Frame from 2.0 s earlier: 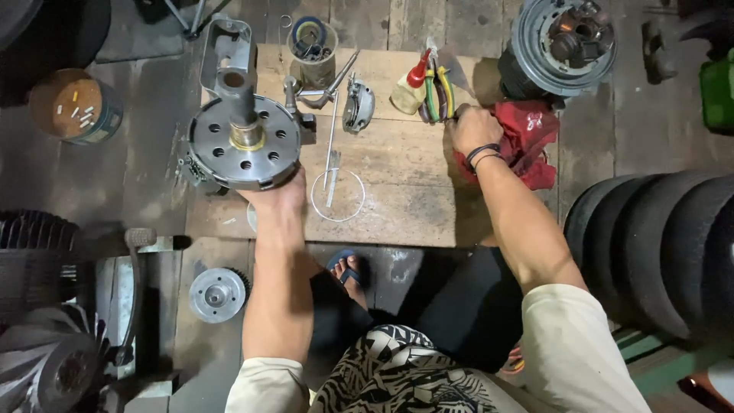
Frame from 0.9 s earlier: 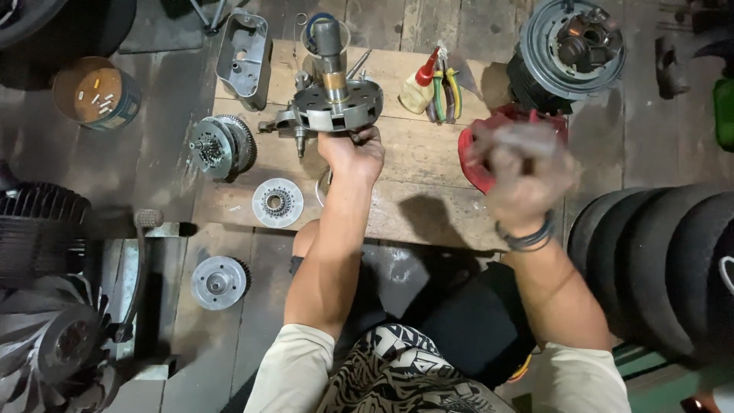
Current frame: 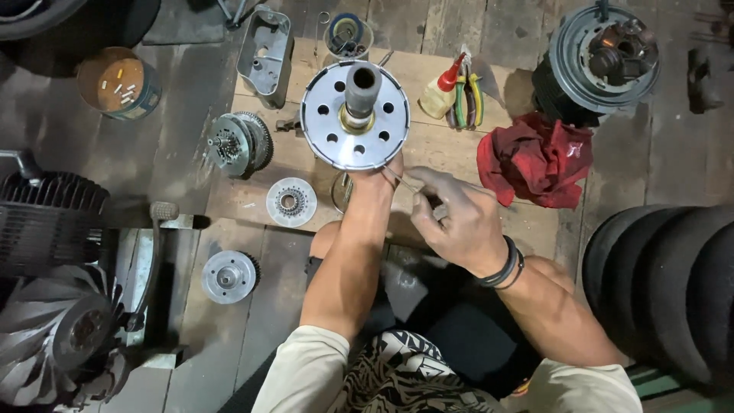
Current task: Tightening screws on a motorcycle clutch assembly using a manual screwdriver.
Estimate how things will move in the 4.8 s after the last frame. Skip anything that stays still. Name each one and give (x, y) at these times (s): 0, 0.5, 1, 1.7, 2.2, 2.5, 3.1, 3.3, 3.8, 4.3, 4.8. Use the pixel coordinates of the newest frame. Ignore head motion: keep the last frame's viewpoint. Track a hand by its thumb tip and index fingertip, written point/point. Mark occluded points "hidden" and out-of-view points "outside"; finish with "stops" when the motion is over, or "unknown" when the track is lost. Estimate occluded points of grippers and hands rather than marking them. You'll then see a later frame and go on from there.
round metal clutch assembly with shaft: (356, 117) (396, 106) (397, 101) (397, 104) (396, 105) (396, 106) (393, 103) (397, 107) (401, 109) (386, 105) (383, 114)
small thin metal pick tool: (414, 187) (437, 159) (437, 151) (439, 148) (441, 147) (440, 147) (442, 155) (441, 155) (443, 158) (435, 145) (437, 138)
left hand: (333, 112)/(358, 102) (336, 105)/(376, 77) (355, 101)/(381, 73) (353, 106)/(380, 78) (354, 107)/(379, 81) (354, 106)/(380, 81) (347, 110)/(375, 81) (345, 114)/(368, 77) (351, 122)/(371, 82) (352, 121)/(371, 83) (366, 141)/(349, 106)
right hand: (416, 190)/(410, 178) (442, 158)/(432, 152) (457, 153)/(440, 148) (449, 152)/(442, 146) (445, 148)/(437, 142) (443, 150)/(433, 144) (450, 158)/(439, 150) (450, 159)/(444, 152) (451, 153)/(438, 153) (443, 153)/(439, 146) (447, 144)/(437, 139)

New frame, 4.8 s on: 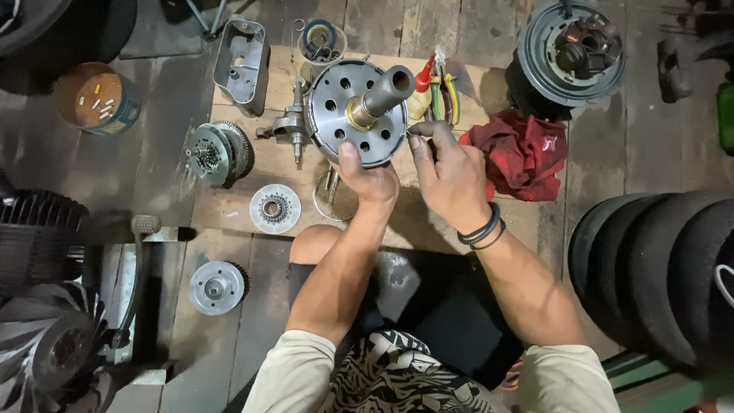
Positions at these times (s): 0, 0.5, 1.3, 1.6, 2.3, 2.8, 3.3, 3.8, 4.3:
round metal clutch assembly with shaft: (358, 114) (201, 132) (240, 126) (240, 124) (252, 123) (318, 110) (384, 100) (365, 98) (360, 104)
long silver flat screwdriver: hidden (337, 134) (347, 131) (346, 129) (364, 124) (439, 123) (479, 178) (464, 186) (443, 194)
thin wire retaining ring: (337, 196) (337, 196) (337, 196) (316, 179) (321, 161) (309, 164) stops
left hand: (342, 141)/(323, 108) (152, 147)/(182, 133) (186, 133)/(235, 123) (187, 134)/(237, 124) (195, 126)/(247, 124) (274, 101)/(310, 105) (344, 92)/(367, 94) (327, 115)/(337, 79) (323, 126)/(331, 81)
right hand: (422, 140)/(412, 136) (417, 154)/(418, 148) (346, 150)/(342, 147) (337, 148)/(339, 144) (350, 136)/(353, 140) (425, 119)/(432, 124) (472, 176)/(457, 160) (447, 178)/(431, 155) (426, 181)/(412, 152)

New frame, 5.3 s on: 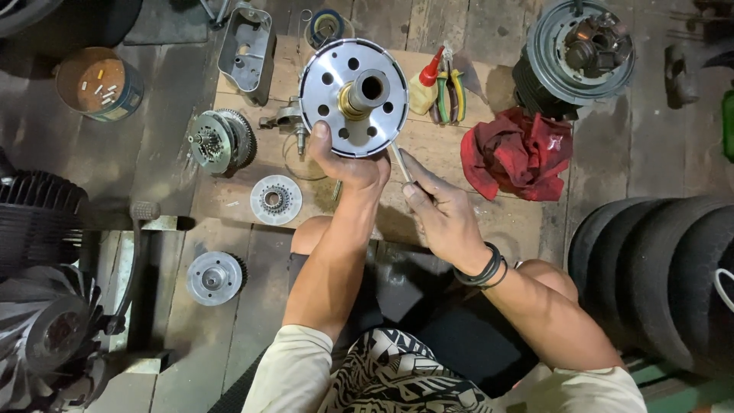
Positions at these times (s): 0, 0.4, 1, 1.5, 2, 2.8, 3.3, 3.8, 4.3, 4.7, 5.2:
round metal clutch assembly with shaft: (353, 100) (348, 99) (355, 99) (369, 103) (361, 98) (357, 103) (336, 91) (361, 97) (384, 114) (389, 116) (380, 109)
long silver flat screwdriver: (417, 201) (420, 195) (444, 195) (450, 194) (445, 194) (434, 187) (443, 184) (475, 170) (475, 191) stops
left hand: (313, 122)/(319, 80) (304, 124)/(314, 78) (308, 124)/(319, 80) (312, 116)/(333, 79) (311, 113)/(327, 73) (315, 128)/(322, 87) (289, 105)/(308, 72) (307, 83)/(339, 70) (332, 83)/(368, 78) (339, 81)/(380, 76) (329, 85)/(362, 77)
right hand: (415, 188)/(406, 157) (417, 188)/(405, 156) (429, 183)/(413, 157) (434, 182)/(418, 161) (430, 181)/(415, 158) (416, 166)/(404, 140) (434, 181)/(418, 160) (468, 170)/(456, 154) (454, 173)/(437, 157) (462, 173)/(447, 160) (456, 171)/(441, 151)

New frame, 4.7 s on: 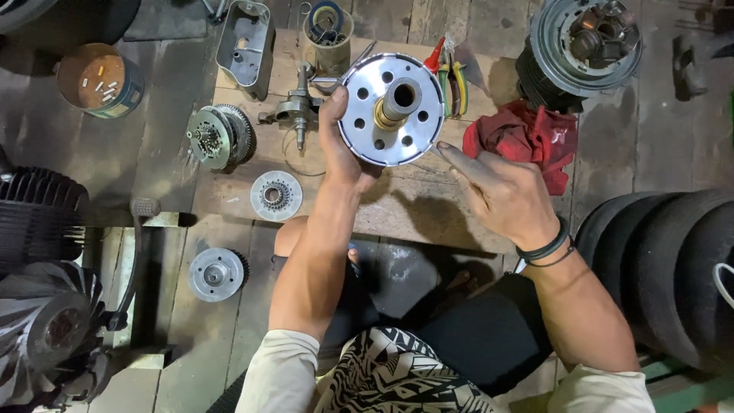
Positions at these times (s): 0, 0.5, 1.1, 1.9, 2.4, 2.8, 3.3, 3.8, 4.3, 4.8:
round metal clutch assembly with shaft: (389, 110) (379, 103) (385, 107) (391, 105) (388, 105) (383, 105) (396, 114) (417, 125) (408, 114) (403, 105)
long silver flat screwdriver: (482, 184) (478, 182) (487, 179) (480, 175) (483, 172) (486, 173) (532, 149) (500, 141) (479, 133) (488, 167)
left hand: (337, 74)/(380, 69) (328, 78)/(361, 70) (333, 92)/(374, 71) (338, 103)/(365, 82) (339, 107)/(362, 85) (330, 107)/(352, 82) (340, 94)/(385, 76) (361, 83)/(434, 85) (342, 98)/(392, 74) (330, 77)/(411, 66)
right hand: (464, 168)/(448, 155) (458, 165)/(442, 146) (495, 165)/(456, 146) (461, 149)/(449, 133) (462, 145)/(450, 128) (468, 168)/(456, 146) (531, 148)/(511, 130) (446, 173)/(486, 91) (433, 152)/(462, 125) (472, 155)/(461, 138)

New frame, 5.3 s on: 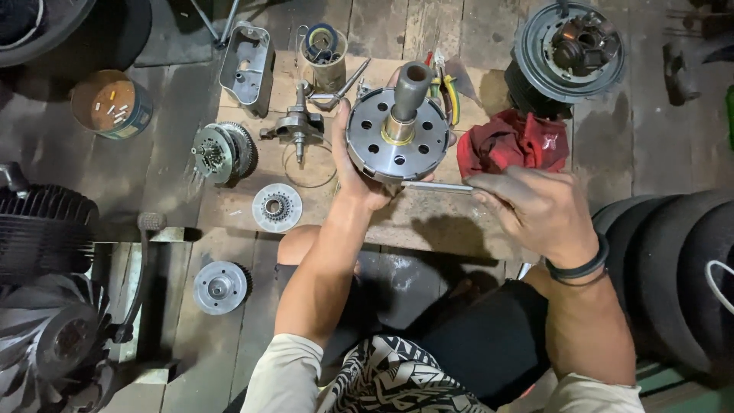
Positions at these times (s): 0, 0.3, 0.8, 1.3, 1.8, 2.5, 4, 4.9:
round metal clutch assembly with shaft: (397, 134) (395, 133) (399, 127) (401, 131) (399, 131) (400, 131) (365, 136) (370, 126)
long silver flat screwdriver: (495, 190) (500, 193) (502, 188) (499, 187) (491, 186) (498, 187) (467, 187) (489, 179)
left hand: (344, 104)/(405, 92) (340, 103)/(396, 95) (351, 97)/(398, 88) (351, 103)/(395, 79) (345, 108)/(386, 75) (347, 116)/(377, 75) (324, 151)/(320, 96) (314, 129)/(339, 97)
right hand: (477, 195)/(477, 181) (478, 190)/(478, 182) (473, 182)/(481, 176) (469, 186)/(476, 176) (454, 189)/(462, 176) (470, 183)/(468, 175) (457, 174)/(435, 164) (486, 182)/(475, 174)

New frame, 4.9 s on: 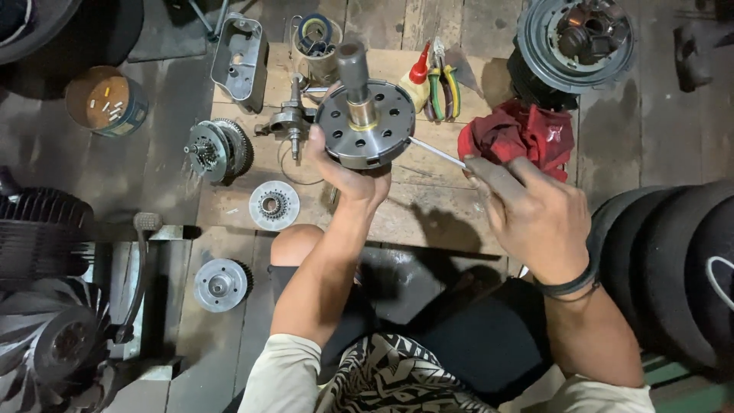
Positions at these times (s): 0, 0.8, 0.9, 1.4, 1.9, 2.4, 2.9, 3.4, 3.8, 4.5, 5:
round metal clutch assembly with shaft: (365, 123) (366, 123) (366, 123) (359, 125) (379, 129) (362, 118) (379, 120) (384, 123) (392, 124) (380, 126) (359, 130)
long silver flat screwdriver: (490, 178) (484, 186) (485, 186) (476, 193) (486, 196) (528, 145) (532, 211) (496, 195) (505, 204) (574, 226) (493, 179)
left hand: (306, 127)/(333, 93) (309, 115)/(335, 88) (310, 123)/(332, 93) (312, 131)/(332, 79) (332, 135)/(351, 81) (302, 108)/(371, 92) (327, 110)/(397, 98) (332, 111)/(402, 99) (340, 100)/(407, 99) (322, 119)/(363, 81) (298, 125)/(342, 68)
right hand: (486, 181)/(474, 173) (473, 180)/(461, 178) (473, 183)/(461, 179) (472, 195)/(453, 169) (476, 199)/(459, 172) (512, 142)/(513, 141) (562, 245)/(568, 216) (492, 195)/(507, 188) (501, 238)/(506, 205) (590, 243)/(615, 229) (462, 176)/(466, 165)

